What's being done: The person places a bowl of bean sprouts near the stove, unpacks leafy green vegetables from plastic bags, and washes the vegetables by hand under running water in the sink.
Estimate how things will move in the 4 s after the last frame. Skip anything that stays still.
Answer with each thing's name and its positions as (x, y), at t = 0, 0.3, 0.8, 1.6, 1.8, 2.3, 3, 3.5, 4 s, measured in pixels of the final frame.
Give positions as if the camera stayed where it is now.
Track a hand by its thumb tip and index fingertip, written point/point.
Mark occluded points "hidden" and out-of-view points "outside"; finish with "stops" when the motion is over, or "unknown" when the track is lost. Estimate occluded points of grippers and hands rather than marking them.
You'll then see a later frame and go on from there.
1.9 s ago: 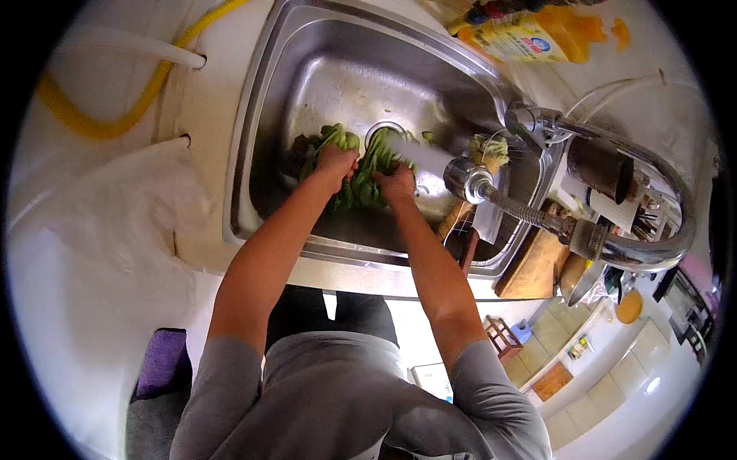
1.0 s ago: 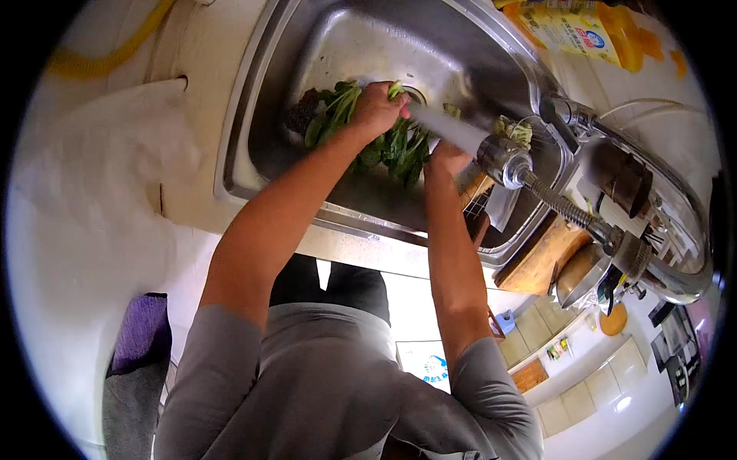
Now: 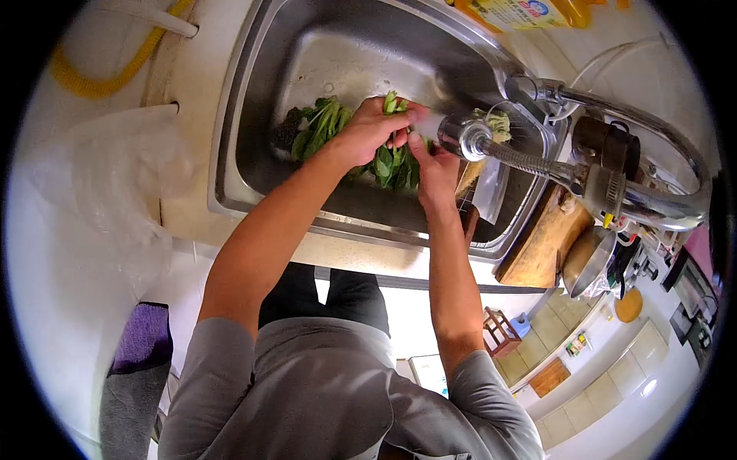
bunch of leafy green vegetables: (395, 147) (400, 143) (400, 137) (433, 106) (434, 107) (334, 109) (365, 130) (398, 149) (363, 127)
left hand: (417, 120)/(423, 115) (419, 106)/(416, 104) (427, 94)/(413, 76) (449, 106)/(444, 98) (443, 107)/(453, 67) (355, 80)/(369, 55) (379, 110)/(397, 95) (424, 119)/(435, 113) (376, 94)/(374, 86)
right hand: (412, 138)/(426, 123) (418, 131)/(430, 119) (413, 119)/(424, 100) (433, 140)/(432, 119) (449, 121)/(436, 108) (377, 113)/(376, 104) (380, 111)/(391, 84) (368, 131)/(380, 120) (381, 119)/(392, 99)

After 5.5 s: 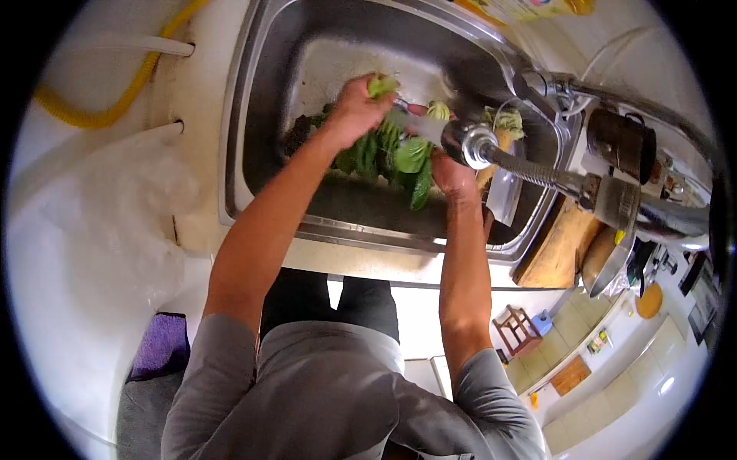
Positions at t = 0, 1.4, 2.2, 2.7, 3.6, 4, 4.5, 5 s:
bunch of leafy green vegetables: (397, 144) (359, 157) (389, 145) (389, 149) (389, 140) (384, 148) (382, 151) (386, 137)
left hand: (394, 99)/(396, 90) (391, 132)/(384, 132) (388, 117)/(392, 104) (358, 82)/(367, 64) (407, 105)/(407, 98) (406, 104)/(402, 112) (399, 94)/(406, 106) (405, 89)/(406, 92)
right hand: (433, 126)/(428, 113) (442, 113)/(443, 110) (409, 123)/(412, 117) (454, 126)/(438, 114) (411, 129)/(417, 113) (407, 114)/(409, 132) (435, 117)/(424, 127) (397, 105)/(394, 124)

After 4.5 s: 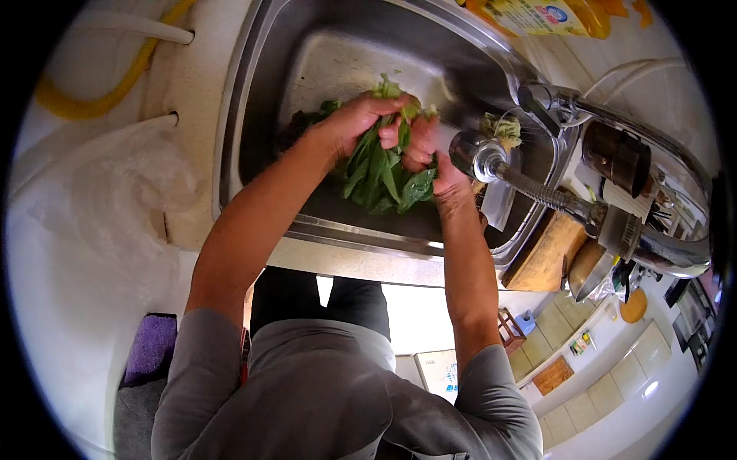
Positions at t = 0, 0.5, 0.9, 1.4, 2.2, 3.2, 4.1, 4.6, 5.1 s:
bunch of leafy green vegetables: (386, 155) (390, 141) (382, 139) (426, 134) (407, 141) (417, 130) (353, 135) (364, 144) (396, 145)
left hand: (407, 99)/(412, 111) (413, 94)/(413, 96) (399, 77)/(386, 63) (432, 97)/(434, 90) (433, 89)/(431, 85) (444, 87)/(442, 75) (374, 93)/(371, 90) (386, 115)/(381, 111) (418, 128)/(416, 114)
right hand: (442, 124)/(429, 133) (405, 110)/(399, 128) (445, 116)/(434, 123) (452, 96)/(436, 97) (424, 133)/(435, 108) (431, 128)/(439, 110) (392, 129)/(398, 120) (378, 137)/(392, 125) (413, 134)/(433, 108)

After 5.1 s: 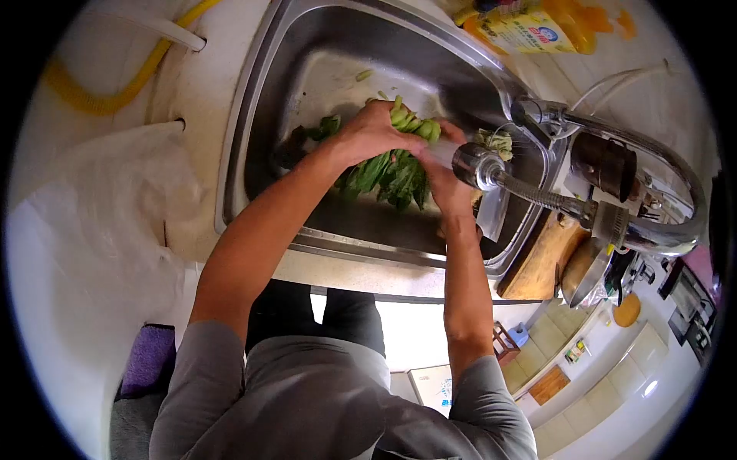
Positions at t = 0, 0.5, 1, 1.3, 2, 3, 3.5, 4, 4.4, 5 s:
bunch of leafy green vegetables: (397, 159) (398, 160) (399, 163) (383, 171) (388, 170) (383, 156) (393, 158) (390, 157) (393, 162) (387, 167)
left hand: (419, 143)/(416, 129) (402, 150)/(406, 134) (391, 157)/(404, 140) (404, 154)/(401, 151) (409, 155)/(405, 133) (399, 161)/(395, 145) (417, 135)/(410, 123) (411, 152)/(410, 130) (417, 161)/(412, 137) (412, 152)/(408, 138)
right hand: (414, 148)/(433, 124) (415, 160)/(420, 131) (429, 165)/(427, 148) (432, 152)/(417, 125) (412, 148)/(421, 129) (419, 160)/(419, 159) (438, 129)/(429, 115) (426, 155)/(431, 134) (431, 156)/(432, 151) (454, 139)/(446, 147)

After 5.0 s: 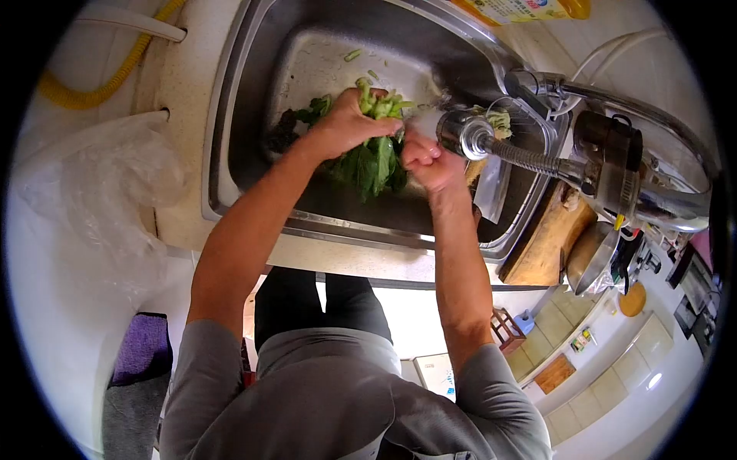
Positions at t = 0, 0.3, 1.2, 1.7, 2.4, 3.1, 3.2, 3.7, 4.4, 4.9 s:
bunch of leafy green vegetables: (373, 144) (344, 119) (408, 123) (353, 128) (364, 141) (369, 140) (358, 137) (383, 143) (357, 151) (369, 149)
left hand: (398, 126)/(394, 113) (368, 83)/(365, 79) (425, 73)/(422, 65) (378, 96)/(372, 80) (380, 120)/(372, 101) (389, 138)/(394, 118) (373, 139)/(384, 117) (402, 123)/(398, 106) (391, 143)/(387, 124) (400, 138)/(399, 125)
right hand: (444, 112)/(435, 121) (448, 87)/(437, 82) (421, 120)/(431, 103) (391, 133)/(407, 134) (399, 120)/(400, 114) (430, 143)/(430, 128) (446, 145)/(443, 129) (404, 117)/(415, 102) (406, 138)/(408, 130) (409, 123)/(413, 131)

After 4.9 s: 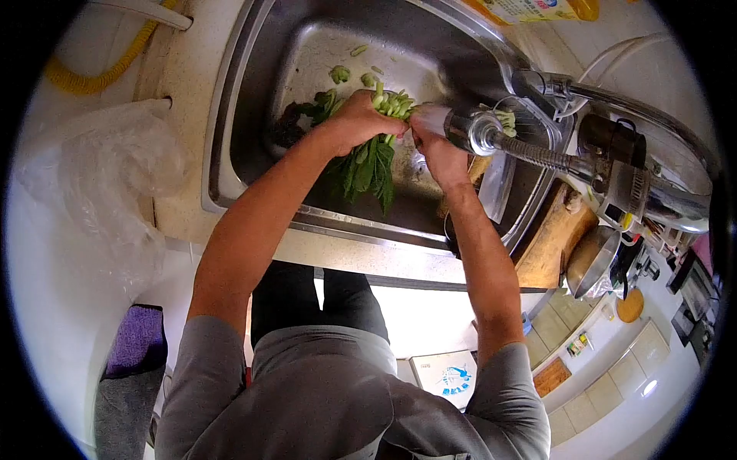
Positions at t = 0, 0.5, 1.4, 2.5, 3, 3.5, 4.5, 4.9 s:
bunch of leafy green vegetables: (373, 143) (402, 125) (421, 110) (388, 130) (378, 140) (369, 134) (372, 137) (376, 137)
left hand: (406, 132)/(404, 120) (430, 113)/(432, 93) (471, 128)/(481, 89) (418, 131)/(401, 84) (405, 131)/(403, 100) (368, 141)/(390, 112) (388, 129)/(385, 101) (396, 136)/(391, 100)
right hand: (415, 118)/(418, 126) (440, 116)/(442, 106) (444, 139)/(434, 128) (416, 119)/(416, 114) (410, 127)/(412, 120) (410, 149)/(415, 139) (402, 134)/(411, 127) (403, 127)/(406, 130)

